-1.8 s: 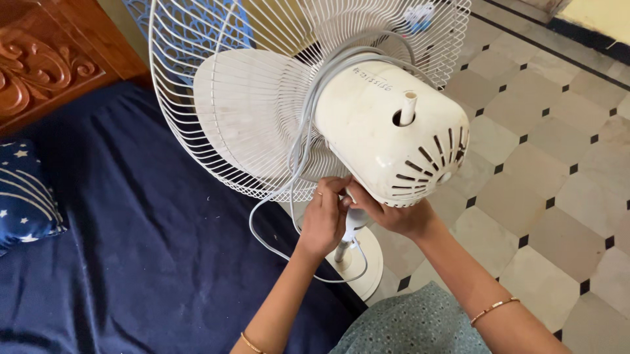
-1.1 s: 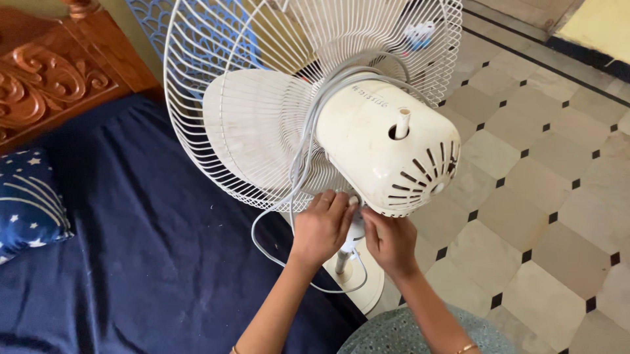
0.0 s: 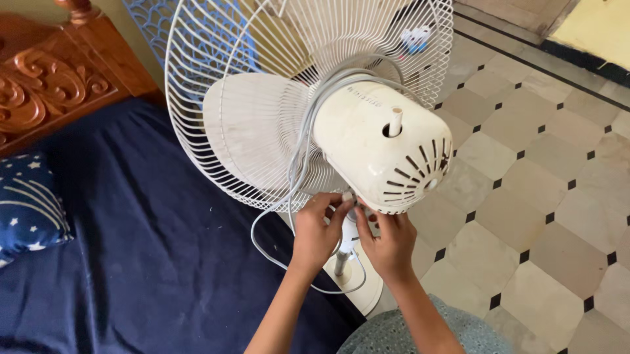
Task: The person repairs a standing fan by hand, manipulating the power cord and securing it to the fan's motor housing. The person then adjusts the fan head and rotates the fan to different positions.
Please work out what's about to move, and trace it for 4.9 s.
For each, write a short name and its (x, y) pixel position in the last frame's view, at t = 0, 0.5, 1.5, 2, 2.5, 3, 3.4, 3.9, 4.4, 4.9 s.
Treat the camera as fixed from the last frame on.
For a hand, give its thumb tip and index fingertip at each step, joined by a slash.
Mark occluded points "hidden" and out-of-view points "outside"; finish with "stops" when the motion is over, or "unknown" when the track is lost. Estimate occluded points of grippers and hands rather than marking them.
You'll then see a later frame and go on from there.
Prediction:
white pedestal fan: (340, 118) (339, 117) (331, 117) (330, 114) (326, 117) (329, 116) (328, 122) (336, 115) (334, 117) (329, 118)
small white screw knob: (348, 197) (339, 198) (338, 196) (338, 196) (337, 201) (339, 204) (342, 209) (344, 201) (345, 206) (339, 207)
left hand: (348, 204)/(343, 199) (341, 203)/(338, 199) (338, 207)/(335, 194) (337, 206)/(335, 204) (330, 208)/(333, 192) (338, 209)/(336, 196) (334, 199)/(335, 216) (340, 215)/(339, 194) (338, 196)/(338, 219) (337, 214)/(334, 198)
right hand: (356, 209)/(358, 195) (356, 212)/(350, 194) (355, 212)/(349, 193) (351, 213)/(347, 191) (350, 217)/(348, 206) (349, 212)/(347, 200) (342, 217)/(346, 200) (350, 216)/(350, 203) (346, 220)/(348, 201) (347, 214)/(344, 196)

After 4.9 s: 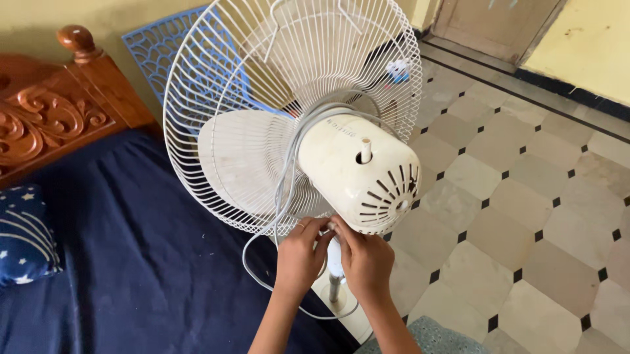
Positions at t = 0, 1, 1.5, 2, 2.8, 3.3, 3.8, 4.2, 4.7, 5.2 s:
white pedestal fan: (320, 144) (311, 149) (311, 151) (308, 161) (303, 160) (305, 158) (301, 154) (300, 154) (306, 156) (300, 156)
small white screw knob: (332, 225) (325, 228) (326, 228) (322, 231) (317, 235) (315, 231) (314, 228) (315, 232) stops
left hand: (330, 232)/(327, 217) (328, 235)/(319, 227) (331, 232)/(316, 231) (314, 224)/(318, 242) (309, 221)/(313, 246) (313, 248)/(313, 228) (316, 232)/(316, 247) (311, 248)/(310, 229) (319, 234)/(316, 247) (323, 252)/(313, 230)
right hand: (340, 231)/(336, 215) (338, 243)/(329, 218) (331, 248)/(341, 233) (322, 253)/(323, 235) (319, 256)/(326, 238) (326, 249)/(321, 230) (325, 253)/(323, 228) (327, 247)/(322, 230) (334, 241)/(339, 236) (347, 233)/(352, 220)

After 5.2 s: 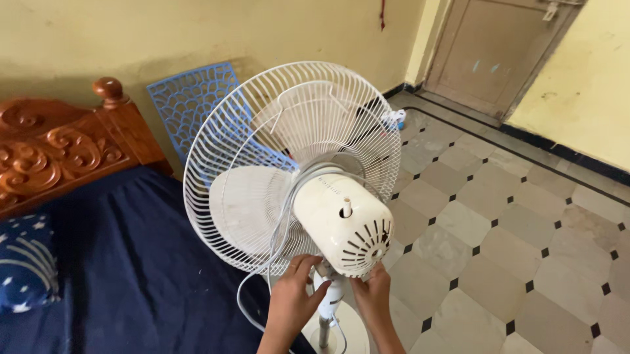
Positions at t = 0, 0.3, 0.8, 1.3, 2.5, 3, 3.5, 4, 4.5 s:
left hand: (326, 284)/(318, 262) (320, 269)/(316, 269) (327, 276)/(324, 264) (321, 259)/(322, 272) (324, 270)/(321, 267) (321, 278)/(315, 262) (321, 261)/(324, 275) (330, 270)/(324, 265) (328, 269)/(319, 264)
right hand: (349, 268)/(354, 256) (347, 266)/(354, 254) (343, 274)/(353, 263) (335, 282)/(334, 263) (334, 284)/(340, 266) (334, 282)/(341, 264) (338, 282)/(346, 265) (345, 273)/(355, 256) (344, 271)/(353, 257)

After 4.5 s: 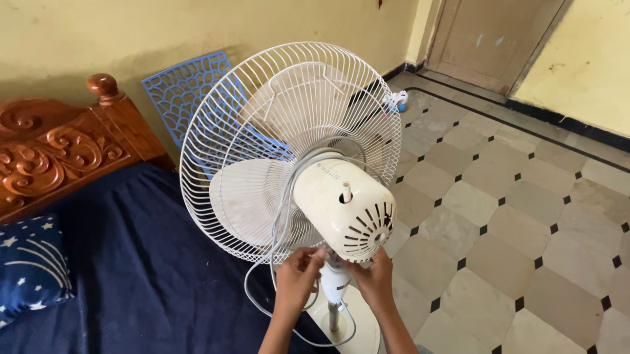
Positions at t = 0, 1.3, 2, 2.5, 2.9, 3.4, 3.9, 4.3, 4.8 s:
white pedestal fan: (311, 182) (316, 177) (316, 163) (315, 159) (312, 161) (312, 164) (315, 167) stops
small white screw knob: (323, 254) (328, 247) (326, 234) (327, 236) (324, 238) (329, 242) stops
left hand: (327, 258)/(318, 252) (331, 250)/(325, 244) (331, 241)/(320, 240) (328, 245)/(319, 237) (323, 231)/(325, 245) (331, 246)/(320, 245) (331, 251)/(323, 244) (324, 244)/(335, 260) (329, 254)/(330, 244)
right hand: (344, 259)/(352, 244) (343, 249)/(354, 235) (344, 238)/(357, 224) (343, 240)/(356, 225) (342, 244)/(355, 226) (346, 246)/(359, 230) (347, 247)/(359, 231) (336, 264)/(342, 247) (341, 278)/(338, 264)

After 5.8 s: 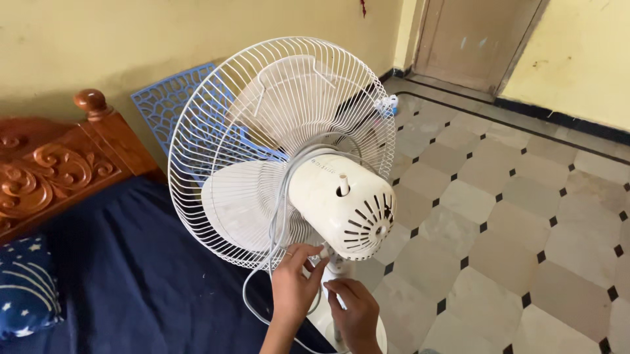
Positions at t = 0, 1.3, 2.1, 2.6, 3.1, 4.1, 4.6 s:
small white screw knob: (325, 252) hidden (316, 248) (307, 255) (315, 247) (317, 248) (322, 251)
left hand: (325, 257)/(318, 247) (318, 263)/(320, 251) (322, 251)/(316, 240) (304, 264)/(302, 260) (319, 250)/(314, 242) (319, 256)/(312, 250) (323, 258)/(316, 250)
right hand: (328, 282)/(329, 275) (331, 266)/(326, 247) (325, 284)/(320, 268) (323, 264)/(315, 249) (334, 278)/(324, 261) (330, 273)/(326, 259) (335, 260)/(332, 260)

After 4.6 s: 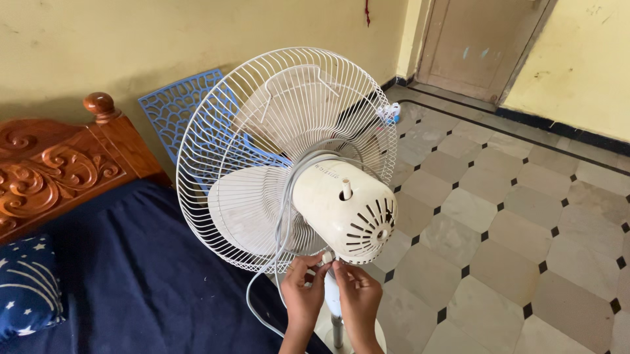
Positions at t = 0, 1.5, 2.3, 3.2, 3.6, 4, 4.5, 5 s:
left hand: (327, 264)/(321, 256) (318, 262)/(321, 261) (326, 268)/(320, 253) (317, 264)/(323, 264) (318, 262)/(321, 258) (322, 262)/(321, 252) (323, 268)/(324, 256) (311, 269)/(318, 262)
right hand: (339, 266)/(336, 266) (333, 265)/(328, 271) (334, 273)/(326, 271) (330, 257)/(324, 269) (333, 266)/(328, 273) (332, 270)/(325, 275) (332, 270)/(325, 272) (326, 273)/(326, 255)

